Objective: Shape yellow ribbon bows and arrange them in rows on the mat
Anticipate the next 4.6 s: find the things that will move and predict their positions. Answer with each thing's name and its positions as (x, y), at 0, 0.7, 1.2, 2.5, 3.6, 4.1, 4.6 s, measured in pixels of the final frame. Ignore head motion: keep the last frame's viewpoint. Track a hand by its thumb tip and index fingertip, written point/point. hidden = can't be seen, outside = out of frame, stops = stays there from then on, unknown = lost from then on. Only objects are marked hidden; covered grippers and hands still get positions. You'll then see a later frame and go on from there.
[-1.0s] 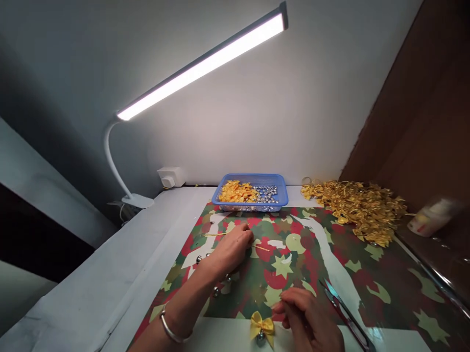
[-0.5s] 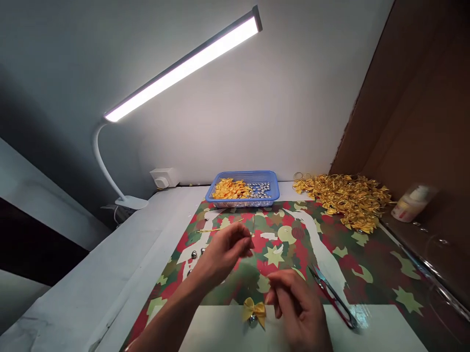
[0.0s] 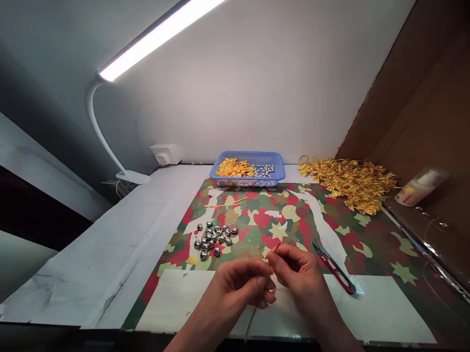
yellow ribbon bow with silver bell: (257, 274) (257, 274) (257, 274) (257, 274) (270, 283) (257, 277) (258, 290)
thin gold cord: (253, 313) (248, 301) (244, 293) (256, 300) (276, 284) (266, 288) (260, 305)
left hand: (273, 274)/(274, 279) (261, 278)/(261, 304) (252, 289)/(248, 318) (256, 300)/(261, 328) (270, 270)/(270, 279) (256, 264)/(253, 261) (255, 282)/(263, 289)
right hand: (268, 252)/(272, 272) (268, 267)/(253, 258) (263, 293)/(242, 275) (261, 298)/(255, 308) (286, 276)/(284, 287) (276, 280)/(274, 296) (270, 297)/(269, 312)

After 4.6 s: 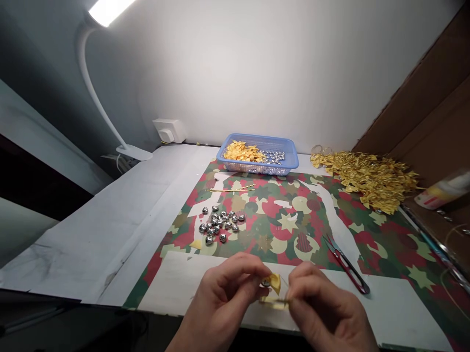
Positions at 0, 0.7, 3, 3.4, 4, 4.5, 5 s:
yellow ribbon bow with silver bell: (272, 286) (270, 288) hidden (262, 277) stops
thin gold cord: (275, 302) (262, 295) hidden (252, 298) (255, 297) (258, 297) (259, 298)
left hand: (268, 275)/(276, 283) (274, 300)/(274, 299) (270, 286)/(267, 289) (262, 268)/(261, 283) (263, 269)/(262, 281) (265, 270)/(265, 282) (265, 270)/(265, 284)
right hand: (287, 295)/(283, 310) (284, 294)/(274, 298) (260, 294)/(243, 301) (269, 296)/(262, 301) (274, 288)/(266, 300) stops

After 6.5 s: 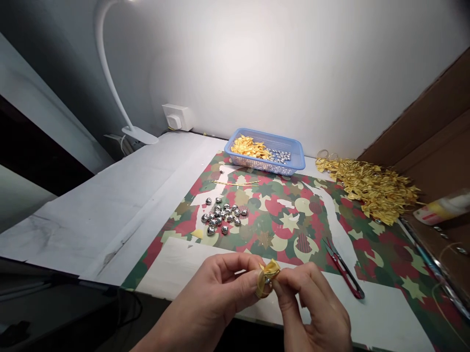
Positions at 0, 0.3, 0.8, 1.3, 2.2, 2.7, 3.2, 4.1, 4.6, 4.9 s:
yellow ribbon bow with silver bell: (267, 276) (267, 276) (265, 276) (264, 277) (265, 277) (266, 278) (266, 277) (270, 272) (273, 283) (274, 291)
thin gold cord: hidden hidden hidden hidden hidden hidden hidden (263, 285) (266, 301) (268, 311)
left hand: (271, 273)/(272, 288) (271, 273)/(270, 288) (270, 268)/(266, 285) (271, 265)/(269, 282) (269, 268)/(268, 281) (269, 269)/(273, 281) (270, 269)/(271, 284) (267, 268)/(268, 284) (267, 279)/(271, 294) (273, 281)/(273, 300)
right hand: (281, 278)/(274, 294) (280, 279)/(275, 296) (276, 280)/(269, 297) (276, 279)/(269, 298) (274, 276)/(269, 294) (273, 276)/(268, 291) (273, 276)/(268, 291) (287, 277)/(280, 272) (273, 267)/(267, 286) (259, 239)/(264, 256)

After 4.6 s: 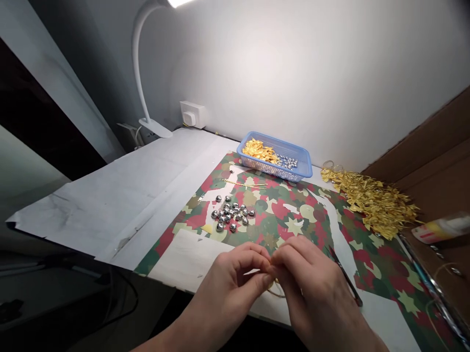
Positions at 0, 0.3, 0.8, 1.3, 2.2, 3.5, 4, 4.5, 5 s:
yellow ribbon bow with silver bell: (284, 277) (286, 284) (284, 287) (282, 276) (277, 271) (267, 265) stops
thin gold cord: (278, 292) (282, 301) (280, 302) (279, 287) hidden (266, 281) (264, 288) (267, 286) (268, 286)
left hand: (278, 273)/(283, 287) (284, 275)/(285, 292) (280, 280)/(283, 296) (273, 272)/(279, 283) (282, 276)/(279, 277) (269, 255)/(267, 280) (267, 258)/(270, 277) (270, 253)/(272, 277) (269, 258)/(268, 274)
right hand: (285, 263)/(279, 279) (274, 235)/(279, 251) (290, 208)/(290, 222) (289, 273)/(284, 284) (285, 273)/(282, 291) (284, 289)/(274, 278) (280, 285)/(270, 282) (281, 283)/(270, 281) (285, 282)/(271, 283)

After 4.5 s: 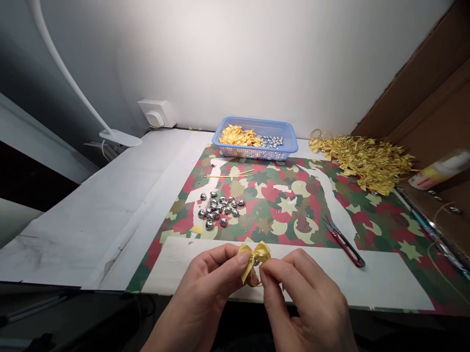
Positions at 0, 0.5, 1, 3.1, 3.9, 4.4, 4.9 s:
yellow ribbon bow with silver bell: (254, 257) (255, 257) (256, 258) (261, 273) (263, 282) (271, 285) (271, 286)
thin gold cord: (254, 282) (255, 281) hidden (265, 288) (269, 295) (275, 301) (266, 269)
left hand: (253, 247)/(258, 272) (254, 252)/(254, 268) (256, 253)/(256, 273) (263, 273)/(254, 286) (263, 273)/(258, 294) (273, 277)/(265, 297) (278, 282)/(272, 295)

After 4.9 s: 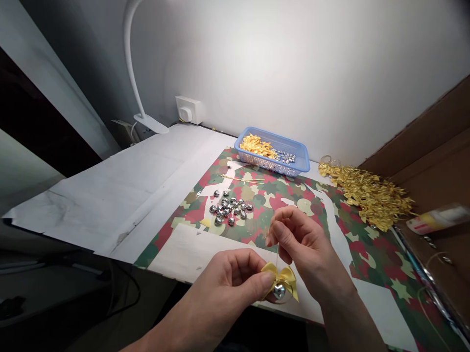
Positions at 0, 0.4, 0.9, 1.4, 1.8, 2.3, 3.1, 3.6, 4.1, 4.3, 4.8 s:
yellow ribbon bow with silver bell: (280, 281) (279, 284) (276, 278) (279, 285) (276, 268) (268, 261) (267, 269) (269, 271) (272, 275) (270, 266) (268, 261)
thin gold cord: (278, 265) (279, 260) (294, 257) (276, 294) (274, 290) (273, 290) (271, 290) (272, 292) (272, 297) (273, 293) (277, 290)
left hand: (287, 278)/(279, 289) (284, 278)/(279, 291) (281, 269)/(274, 277) (277, 273)/(272, 279) (273, 273)/(283, 299) (276, 275)/(275, 292) (273, 271)/(275, 280) (274, 272)/(274, 283) (273, 274)/(276, 285) (275, 273)/(281, 285) (273, 268)/(278, 280)
right hand: (272, 218)/(271, 229) (280, 213)/(279, 223) (301, 221)/(296, 222) (294, 218)/(292, 221) (305, 235)/(296, 231) unknown

